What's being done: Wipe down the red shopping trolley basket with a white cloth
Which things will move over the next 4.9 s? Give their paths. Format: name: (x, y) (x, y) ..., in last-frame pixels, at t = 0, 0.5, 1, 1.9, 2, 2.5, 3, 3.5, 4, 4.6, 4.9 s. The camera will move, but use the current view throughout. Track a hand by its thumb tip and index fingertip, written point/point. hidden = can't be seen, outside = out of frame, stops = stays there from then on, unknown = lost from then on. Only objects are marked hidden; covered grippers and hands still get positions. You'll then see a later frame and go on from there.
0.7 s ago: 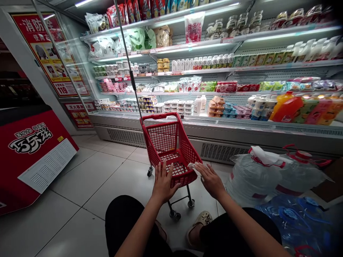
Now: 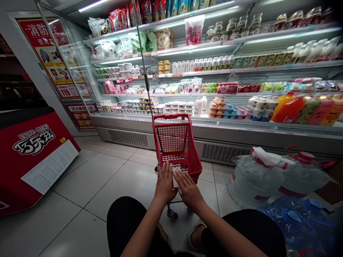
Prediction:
white cloth: (176, 173) (196, 175) (183, 176) (186, 174) (189, 176) (196, 170) (195, 170) (196, 171) (186, 183) (187, 170) (192, 156)
left hand: (175, 184)/(172, 164) (175, 184)/(176, 166) (174, 184)/(177, 166) (181, 190)/(182, 170) (178, 190)/(184, 172) (180, 190)/(183, 172) (179, 191)/(183, 173) (176, 192)/(181, 175) (168, 189)/(170, 174) (173, 181)/(171, 168) (175, 180)/(173, 173)
right hand: (184, 188)/(175, 173) (208, 186)/(198, 173) (194, 189)/(183, 177) (195, 189)/(185, 178) (203, 188)/(191, 179) (207, 180)/(197, 170) (208, 172)/(195, 166) (203, 176)/(193, 171) (198, 185)/(184, 180) (195, 177)/(186, 168) (198, 162)/(191, 156)

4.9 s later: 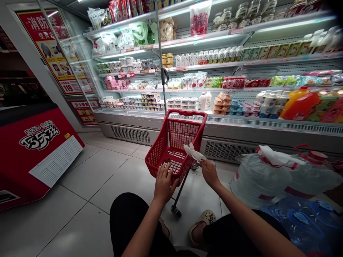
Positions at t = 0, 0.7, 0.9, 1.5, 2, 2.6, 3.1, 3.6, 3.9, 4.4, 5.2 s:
red shopping trolley: (177, 148) (177, 148) (176, 147) (176, 147) (177, 147) (179, 147) (183, 149) stops
white cloth: (194, 153) (184, 162) (181, 163) (184, 156) (180, 160) (179, 159) (191, 153) (190, 155) (188, 156) (193, 151) (195, 151)
left hand: (176, 178)/(175, 171) (176, 180)/(176, 171) (175, 179)/(174, 170) (174, 180)/(173, 170) (179, 180)/(176, 164) (174, 179)/(170, 163) (171, 175)/(166, 162) (175, 179)/(173, 164) (178, 179)/(175, 165) (171, 177)/(171, 165) (175, 177)/(177, 163)
right hand: (200, 160)/(193, 153) (189, 170)/(179, 163) (189, 174)/(177, 167) (191, 163)/(182, 156) (189, 166)/(178, 162) (185, 168)/(175, 162) (196, 161)/(188, 153) (197, 163)/(189, 155) (194, 166)/(185, 157) (199, 158)/(191, 151) (200, 160)/(193, 151)

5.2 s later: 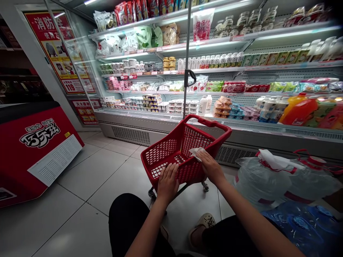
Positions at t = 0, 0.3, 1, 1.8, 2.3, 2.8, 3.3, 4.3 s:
white cloth: (197, 153) (190, 157) (195, 154) (201, 151) (198, 152) (201, 149) (187, 161) (193, 162)
left hand: (176, 179)/(179, 165) (183, 176)/(185, 162) (181, 179)/(185, 164) (180, 180)/(185, 164) (181, 181)/(186, 164) (172, 183)/(180, 168) (174, 180)/(178, 165) (184, 189)/(187, 174)
right hand: (202, 162)/(194, 153) (196, 166)/(188, 157) (199, 163)/(192, 155) (208, 160)/(198, 152) (203, 162)/(194, 153) (207, 158)/(199, 150) (195, 169)/(185, 162) (199, 173)/(191, 163)

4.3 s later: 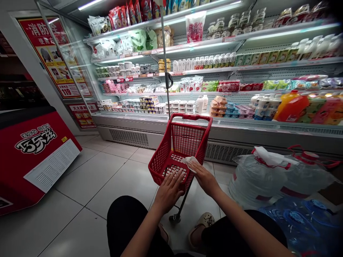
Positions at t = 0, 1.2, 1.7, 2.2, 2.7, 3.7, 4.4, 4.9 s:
red shopping trolley: (181, 151) (172, 150) (171, 149) (172, 150) (171, 150) (172, 149) (171, 150) (171, 152)
white cloth: (189, 162) (188, 169) (181, 169) (199, 164) (200, 166) (206, 165) (212, 161) (203, 160)
left hand: (181, 190)/(184, 174) (170, 177)/(170, 163) (180, 183)/(179, 167) (178, 180)/(180, 165) (182, 182)/(185, 168) (185, 171)/(186, 155) (190, 171)/(189, 155) (193, 174)/(194, 158)
right hand: (195, 173)/(187, 163) (195, 181)/(186, 171) (184, 180)/(175, 170) (199, 174)/(195, 164) (204, 177)/(197, 168) (208, 177)/(203, 165) (214, 174)/(210, 162) (206, 172)/(199, 162)

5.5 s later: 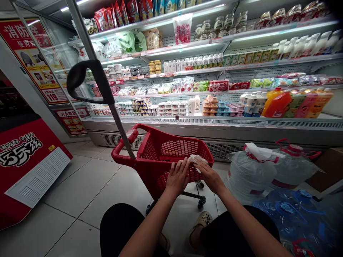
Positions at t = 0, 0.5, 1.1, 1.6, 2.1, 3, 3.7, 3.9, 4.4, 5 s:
white cloth: (197, 161) (200, 160) (200, 159) (192, 159) (175, 161) (173, 162) (165, 163) (177, 161) (166, 162) (178, 160)
left hand: (188, 176)/(190, 161) (179, 175)/(178, 159) (177, 176)/(179, 159) (173, 175)/(175, 158) (167, 171)/(167, 157) (162, 173)/(165, 156) (156, 170)/(157, 154) (156, 173)/(157, 155) (158, 171)/(160, 155) (158, 173)/(162, 155)
right hand: (201, 172)/(192, 163) (197, 168)/(193, 158) (199, 166)/(195, 156) (195, 168)/(190, 158) (173, 170)/(167, 160) (175, 173)/(168, 163) (162, 171)/(156, 161) (179, 170)/(174, 161) (163, 172)/(157, 161) (177, 168)/(173, 159)

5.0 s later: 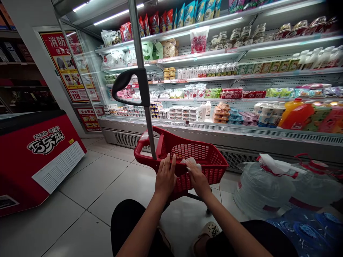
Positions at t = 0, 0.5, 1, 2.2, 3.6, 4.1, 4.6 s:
red shopping trolley: (182, 162) (181, 162) (182, 162) (184, 160) (179, 159) (174, 156) (173, 156)
white cloth: (190, 163) (204, 163) (193, 163) (186, 163) (196, 169) (200, 175) (195, 177)
right hand: (189, 170)/(184, 161) (205, 167)/(201, 161) (195, 174)/(189, 164) (186, 170)/(180, 161) (196, 173)/(191, 166) (201, 175)/(195, 170) (202, 186)/(191, 174)

